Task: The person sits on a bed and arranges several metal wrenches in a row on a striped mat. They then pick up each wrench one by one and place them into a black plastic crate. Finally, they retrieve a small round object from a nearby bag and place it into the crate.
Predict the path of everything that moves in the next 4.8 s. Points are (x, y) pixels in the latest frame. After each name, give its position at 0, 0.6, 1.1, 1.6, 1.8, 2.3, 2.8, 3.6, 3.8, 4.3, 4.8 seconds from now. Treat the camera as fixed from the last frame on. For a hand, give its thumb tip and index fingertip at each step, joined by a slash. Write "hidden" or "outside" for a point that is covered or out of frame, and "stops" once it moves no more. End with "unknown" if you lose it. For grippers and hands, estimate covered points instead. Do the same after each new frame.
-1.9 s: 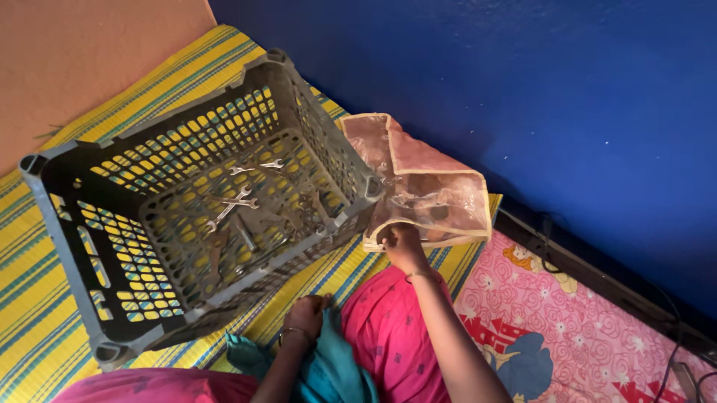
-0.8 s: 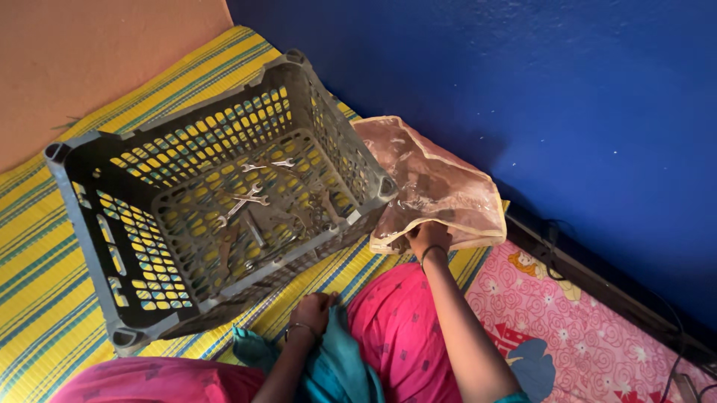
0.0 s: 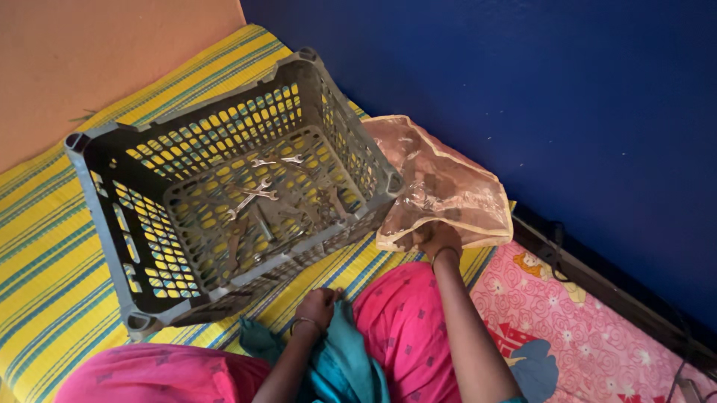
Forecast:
translucent pink zip bag: (444, 190) (444, 189) (434, 201) stops
large rusty hex cap nut: hidden hidden (405, 248) (376, 260) (369, 264) (353, 233) (332, 226) (334, 228) (342, 221) (365, 214) (365, 217)
left hand: (341, 290)/(335, 301) (341, 291)/(337, 301) (340, 299)/(340, 303) (236, 300)/(247, 282) (150, 258)/(150, 251) (170, 257)/(167, 253) (163, 257)/(163, 254) (158, 257)/(160, 255) stops
right hand: (417, 246)/(430, 231) (426, 244)/(433, 238) (396, 260)/(399, 254) (369, 278)/(374, 251) (353, 276)/(360, 253) (354, 244)/(349, 226) (330, 237)/(320, 224) (313, 244)/(330, 219) (325, 232)/(333, 213) (376, 215)/(355, 208) (376, 212)/(351, 214)

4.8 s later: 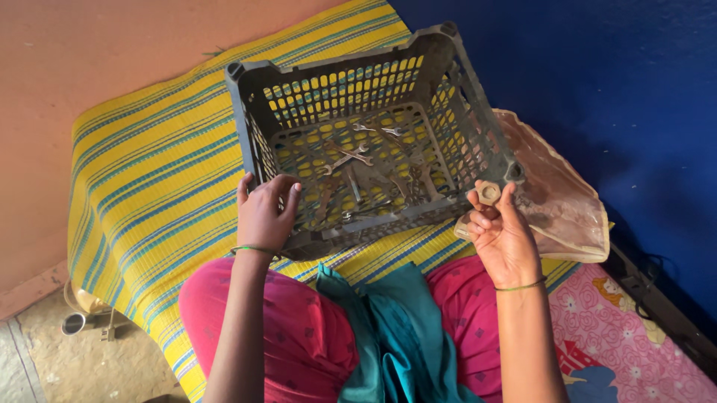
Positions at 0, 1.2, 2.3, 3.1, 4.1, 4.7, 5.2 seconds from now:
large rusty hex cap nut: (488, 193) (459, 197) stops
small round metal fitting: hidden hidden hidden hidden (547, 235) (502, 241) (470, 236)
right hand: (514, 188)/(482, 186) (446, 202)/(459, 186) (521, 246)/(526, 243) (500, 229)/(504, 224) (542, 242)/(559, 226) (501, 242)/(504, 236) (436, 241)/(438, 231)

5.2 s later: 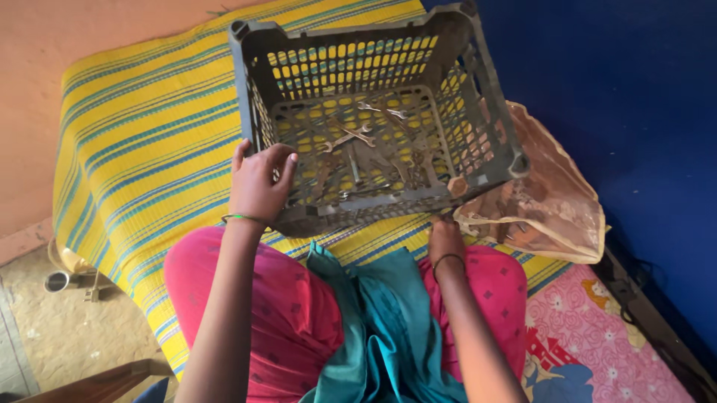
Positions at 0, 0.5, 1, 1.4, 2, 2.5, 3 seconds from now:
small round metal fitting: (464, 227) (431, 217) (401, 192) stops
right hand: (428, 231)/(432, 221) (432, 229)/(438, 221) (395, 198)/(405, 192) (391, 199)/(404, 193) (423, 218)/(431, 214) (528, 231)/(530, 222) (554, 245)/(550, 234)

